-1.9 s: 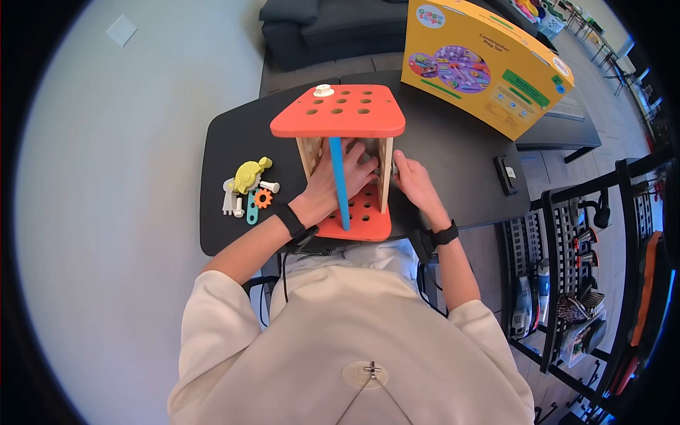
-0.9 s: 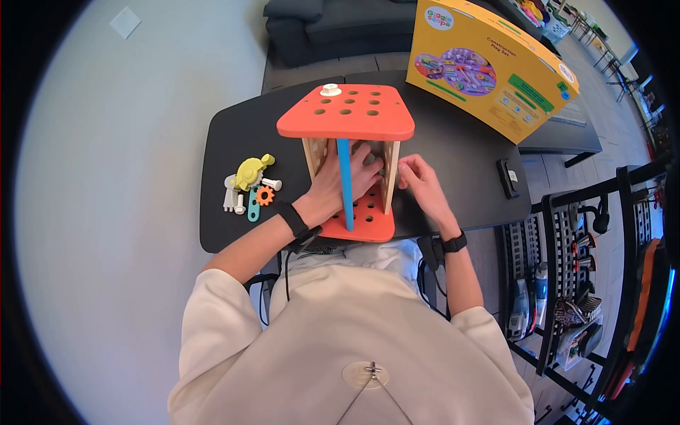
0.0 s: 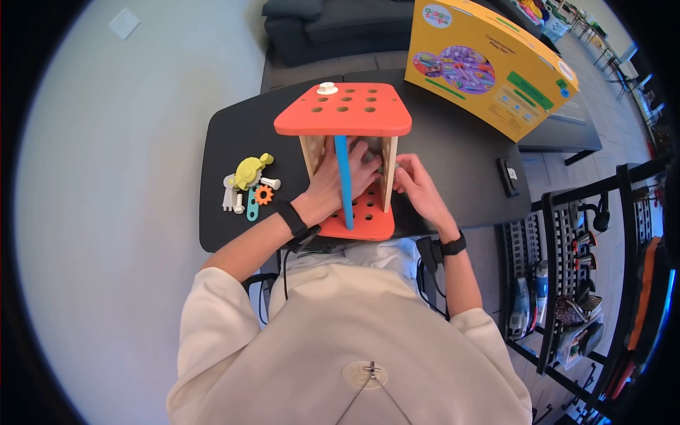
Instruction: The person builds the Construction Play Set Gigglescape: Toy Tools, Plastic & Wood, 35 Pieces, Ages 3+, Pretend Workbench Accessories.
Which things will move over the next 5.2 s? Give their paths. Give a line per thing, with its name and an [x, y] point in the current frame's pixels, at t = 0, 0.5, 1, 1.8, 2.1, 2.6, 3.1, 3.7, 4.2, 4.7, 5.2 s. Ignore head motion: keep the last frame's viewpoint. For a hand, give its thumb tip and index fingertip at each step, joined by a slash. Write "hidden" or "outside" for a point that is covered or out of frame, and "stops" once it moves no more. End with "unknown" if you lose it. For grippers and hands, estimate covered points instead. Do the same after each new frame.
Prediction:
wooden toy workbench with orange ends: [346, 152] [346, 153] [345, 155] [347, 154] [347, 152] [350, 156] [358, 124] [328, 145] [323, 156] stops
gray toy bolt: [397, 166] [397, 166] hidden hidden hidden hidden hidden hidden hidden [351, 185] [351, 185]
orange toy gear: [263, 194] [263, 194] [263, 194] [263, 194] [263, 194] hidden hidden hidden hidden hidden [286, 240]
white toy bolt: [271, 183] [271, 183] [271, 183] [271, 183] [271, 183] hidden hidden [266, 186] [269, 186] [275, 220] [292, 230]
left hand: [373, 172]/[374, 159] [373, 173]/[377, 158] [372, 173]/[377, 158] [372, 172]/[375, 159] [372, 171]/[375, 158] [371, 175]/[373, 162] [289, 185]/[294, 165] [272, 197]/[266, 180] [274, 197]/[275, 187] [279, 225]/[278, 211] [295, 238]/[288, 218]
right hand: [405, 155]/[395, 166] [400, 159]/[394, 166] [398, 158]/[394, 161] [395, 159]/[390, 168] [391, 157]/[391, 173] [379, 186]/[380, 142] [374, 159]/[405, 110] [355, 175]/[338, 138] [346, 192]/[332, 164] [306, 242]/[297, 227] [295, 233]/[293, 222]

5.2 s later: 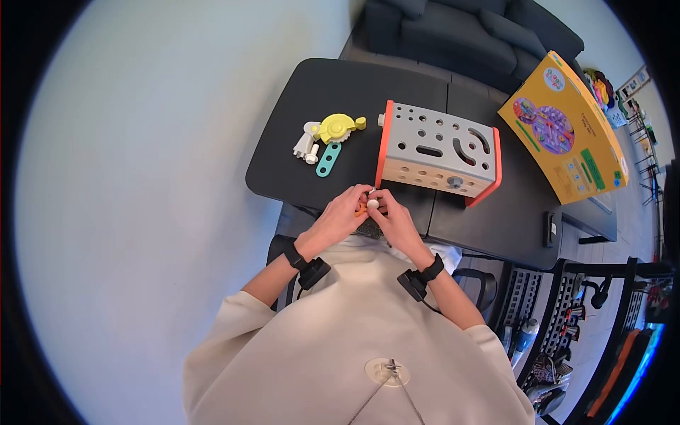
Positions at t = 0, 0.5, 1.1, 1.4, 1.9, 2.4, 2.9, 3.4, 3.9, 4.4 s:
orange toy gear: [361, 209] [359, 207] [415, 196] [419, 192] [422, 187] [422, 185] [424, 179] stops
white toy bolt: [373, 202] [381, 205] [410, 204] [418, 196] [422, 187] [421, 187] [424, 186] [419, 181] stops
left hand: [369, 211]/[370, 188] [359, 221]/[358, 190] [398, 200]/[414, 187] [408, 188]/[424, 183] [413, 192]/[425, 178] [412, 192]/[423, 177] [413, 188]/[422, 172] [418, 183]/[420, 167] [416, 185]/[417, 168] [414, 181]/[408, 166]
right hand: [370, 206]/[372, 194] [384, 208]/[381, 201] [405, 217]/[409, 205] [417, 208]/[421, 199] [421, 197]/[437, 173] [420, 194]/[454, 153] [422, 186]/[450, 142] stops

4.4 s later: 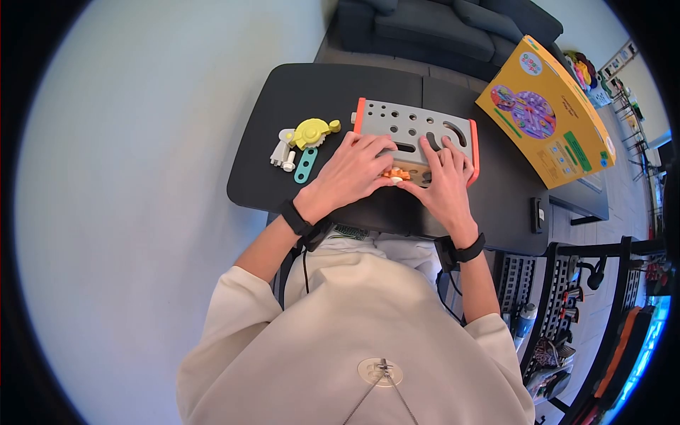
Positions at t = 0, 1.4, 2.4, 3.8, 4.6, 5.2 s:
white toy bolt: [289, 163] [289, 159] hidden [467, 148] [469, 148] [471, 144]
left hand: [389, 180]/[382, 165] [287, 167]/[286, 157] [471, 132]/[452, 139] [462, 148]/[466, 127] [466, 151]/[462, 134] [467, 151]/[464, 131]
right hand: [402, 180]/[422, 137] [418, 172]/[428, 138] [470, 138]/[466, 127] [478, 145]/[470, 139] [478, 147]/[469, 140] [481, 141]/[469, 137]

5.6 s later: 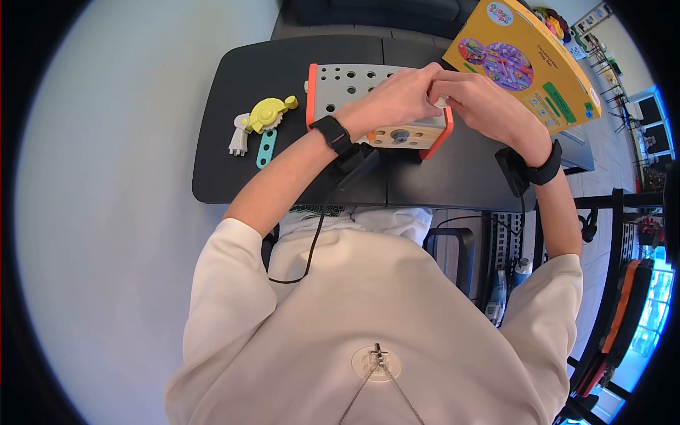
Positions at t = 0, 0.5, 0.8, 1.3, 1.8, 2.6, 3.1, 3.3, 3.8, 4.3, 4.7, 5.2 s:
left hand: [440, 109]/[434, 87] [440, 110]/[442, 84] [426, 100]/[431, 86] [432, 108]/[437, 89] [436, 109]/[439, 79] [435, 111]/[442, 61] [433, 110]/[443, 57] [445, 120]/[450, 58] [430, 118]/[434, 58] [425, 109]/[423, 55] [432, 112]/[425, 51] [428, 115]/[429, 53]
right hand: [457, 96]/[440, 94] [454, 101]/[440, 98] [452, 99]/[441, 96] [457, 105]/[444, 103] [454, 104]/[437, 94] [436, 97]/[448, 95] [441, 97]/[450, 94] [432, 94]/[440, 90] [426, 95]/[442, 95] [435, 101]/[441, 87] [437, 97]/[456, 103] [438, 101]/[456, 107]

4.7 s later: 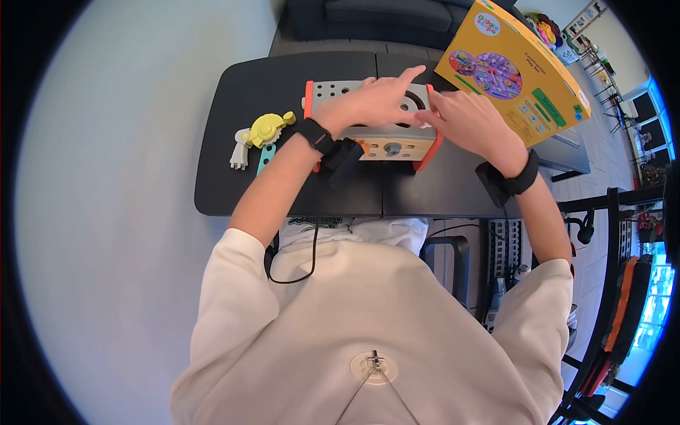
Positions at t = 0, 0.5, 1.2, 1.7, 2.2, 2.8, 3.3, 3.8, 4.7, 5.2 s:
teal three-hole strip: [266, 157] [266, 157] [266, 157] [266, 157] [266, 157] [266, 157] [266, 157] [274, 143] [287, 122] [318, 118]
left hand: [422, 124]/[415, 66] [419, 127]/[419, 68] [415, 131]/[423, 68] [418, 129]/[429, 64] [420, 134]/[429, 64] [419, 134]/[426, 68] [404, 138]/[418, 75] [306, 133]/[297, 116] [281, 144]/[260, 122] [300, 125]/[297, 96]
right hand: [427, 110]/[445, 115] [428, 113]/[445, 118] [421, 114]/[423, 108] [422, 115]/[436, 116] [419, 118]/[435, 119] [428, 124]/[440, 116] [418, 119]/[437, 127] [420, 119]/[446, 132] [354, 132]/[358, 106] [345, 136]/[349, 115]

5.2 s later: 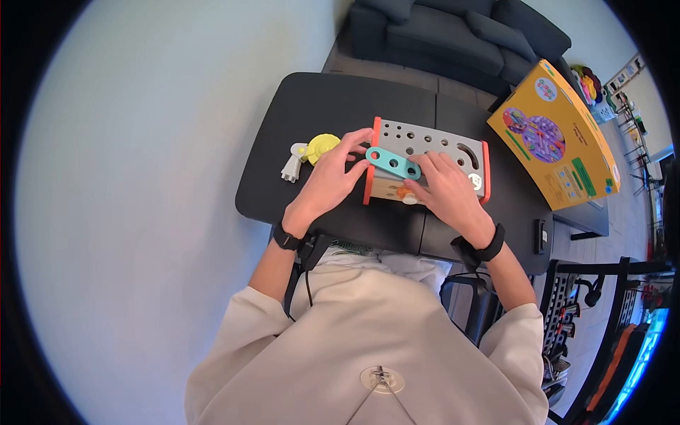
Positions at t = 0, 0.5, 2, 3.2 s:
yellow toy circular saw with gray mount: [321, 149] [322, 149] [395, 125] [394, 136]
left hand: [368, 160]/[371, 131] [303, 161]/[290, 139] [392, 118]/[394, 97] [389, 101]/[392, 89]
right hand: [407, 180]/[415, 160] [402, 182]/[411, 161] [432, 121]/[406, 98] [414, 130]/[407, 100]

